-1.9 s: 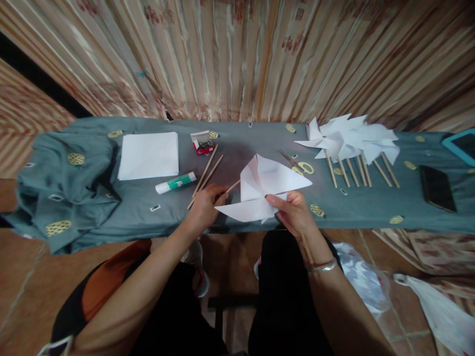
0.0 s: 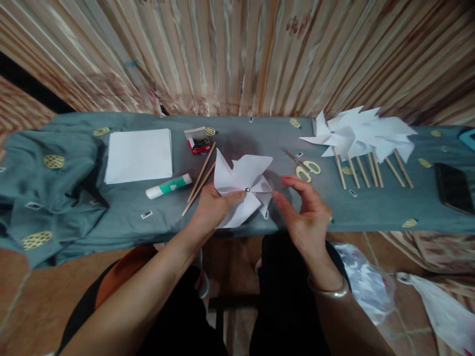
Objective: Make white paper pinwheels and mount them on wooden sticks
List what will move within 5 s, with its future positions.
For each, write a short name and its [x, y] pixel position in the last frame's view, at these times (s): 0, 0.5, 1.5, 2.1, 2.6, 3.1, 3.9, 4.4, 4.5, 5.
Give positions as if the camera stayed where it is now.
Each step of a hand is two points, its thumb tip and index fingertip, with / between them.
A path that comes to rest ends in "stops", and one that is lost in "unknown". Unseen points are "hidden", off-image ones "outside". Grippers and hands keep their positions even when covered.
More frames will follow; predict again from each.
white paper pinwheel: [246, 189] [247, 193] [246, 195] [244, 194] [245, 195] [251, 198] [255, 199] [259, 206] [260, 207] [257, 204]
small metal thumbtack: [247, 189] [250, 194] [248, 195] [271, 190] hidden hidden hidden hidden hidden hidden
left hand: [250, 194]/[244, 185] [251, 198]/[247, 191] [248, 198]/[244, 194] [243, 196]/[239, 189] [246, 199]/[241, 189] [253, 202]/[247, 193] [257, 202]/[249, 190] [260, 208]/[255, 200] [261, 211]/[257, 202] [258, 208]/[256, 198]
right hand: [272, 195]/[277, 184] [255, 197]/[250, 194] [251, 198]/[247, 200] [271, 195]/[268, 192] [269, 191]/[265, 184] [269, 197]/[270, 189] [273, 204]/[272, 184] [278, 187]/[280, 165] [271, 186]/[266, 168] [267, 198]/[259, 199]

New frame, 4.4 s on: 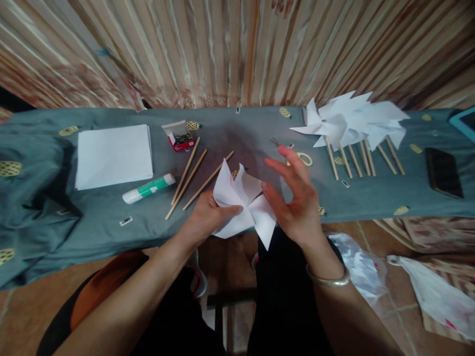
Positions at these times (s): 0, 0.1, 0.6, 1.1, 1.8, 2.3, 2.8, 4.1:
left hand: [247, 208]/[242, 199] [248, 211]/[244, 202] [245, 208]/[243, 197] [244, 207]/[242, 194] [244, 208]/[243, 197] [246, 207]/[243, 195] [241, 201]/[237, 190] [244, 204]/[242, 193]
right hand: [265, 185]/[266, 160] [257, 184]/[250, 164] [254, 197]/[245, 199] [253, 205]/[243, 205] [250, 206]/[242, 204] [249, 207]/[241, 205] [264, 199]/[254, 188] [248, 200]/[243, 201]

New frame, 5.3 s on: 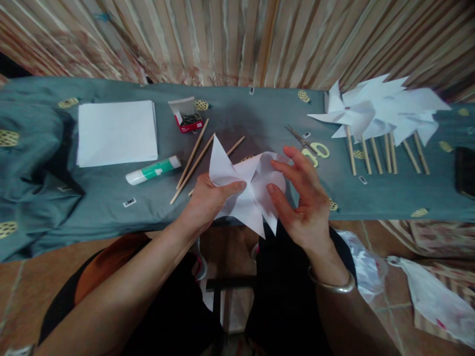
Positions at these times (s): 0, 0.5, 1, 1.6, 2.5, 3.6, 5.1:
right hand: [272, 188]/[271, 165] [282, 187]/[281, 173] [267, 189]/[262, 182] [284, 178]/[285, 169] [262, 190]/[253, 186] [259, 192]/[247, 184] [268, 195]/[253, 180]

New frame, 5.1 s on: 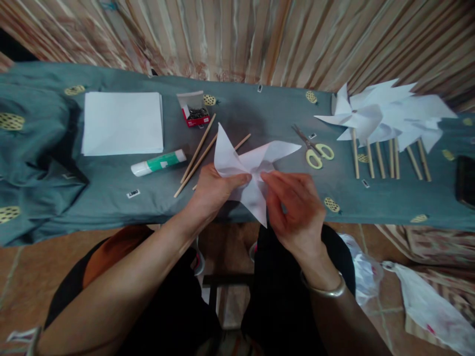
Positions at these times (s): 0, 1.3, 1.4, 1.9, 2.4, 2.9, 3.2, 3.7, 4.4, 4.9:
white paper pinwheel: [254, 174] [258, 178] [259, 178] [258, 178] [259, 179] [259, 171] [222, 130] [222, 135] [242, 154] [262, 163]
small metal thumbtack: hidden hidden hidden [259, 180] [260, 179] [268, 177] [272, 175] [271, 176] [281, 177] [273, 173]
left hand: [254, 176]/[250, 167] [259, 177]/[251, 169] [260, 177]/[251, 170] [262, 179]/[252, 173] [264, 182]/[254, 167] [255, 172]/[246, 166] [225, 135]/[210, 120] [223, 136]/[206, 124] [239, 156]/[230, 148] [262, 166]/[258, 153]
right hand: [274, 192]/[260, 177] [267, 187]/[266, 188] [267, 186]/[266, 188] [265, 183]/[265, 187] [263, 183]/[266, 188] [275, 181]/[273, 178] [308, 177]/[301, 172] [274, 178]/[268, 174] [287, 182]/[287, 173] [279, 180]/[273, 178]

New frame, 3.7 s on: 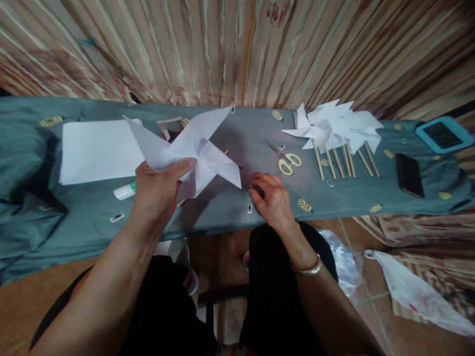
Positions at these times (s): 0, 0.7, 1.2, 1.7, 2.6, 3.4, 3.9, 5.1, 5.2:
white paper pinwheel: [199, 158] [218, 172] [236, 179] [243, 182] [243, 184] [241, 184] [241, 188] [239, 191] [239, 193]
left hand: [200, 160]/[184, 151] [216, 174]/[208, 168] [237, 180]/[232, 170] [246, 184]/[238, 178] [244, 185]/[238, 178] [243, 187]/[238, 181] [244, 190]/[238, 181] [244, 193]/[238, 186] [244, 194]/[239, 187]
right hand: [252, 188]/[247, 185] [257, 193]/[255, 186] [250, 192]/[246, 191] [248, 191]/[248, 191] [249, 191]/[247, 191] [247, 193]/[246, 192] [247, 194]/[249, 193] stops

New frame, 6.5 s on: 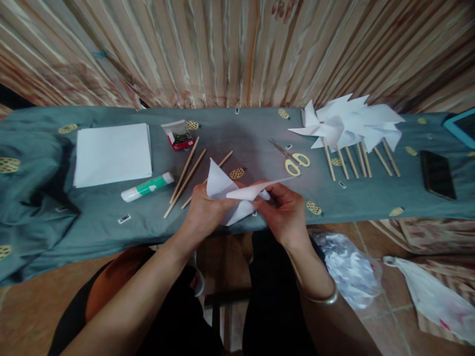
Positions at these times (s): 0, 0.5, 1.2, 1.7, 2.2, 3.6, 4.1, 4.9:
white paper pinwheel: [240, 197] [240, 195] [241, 193] [241, 193] [240, 193] [266, 229] [231, 242] [257, 216]
wooden stick: [207, 179] [207, 179] [207, 179] [207, 179] [207, 179] [207, 179] [207, 179] [214, 170]
left hand: [244, 200]/[240, 191] [242, 198]/[240, 191] [241, 197]/[239, 190] [243, 196]/[239, 192] [242, 197]/[237, 197] [277, 236]/[276, 227] [238, 250]/[238, 233] [222, 168]/[227, 165]
right hand: [250, 196]/[249, 197] [249, 196]/[250, 196] [249, 196]/[248, 192] [248, 196]/[248, 192] [248, 197]/[247, 192] [279, 236]/[278, 224] [243, 244]/[244, 232] [264, 215]/[259, 206]

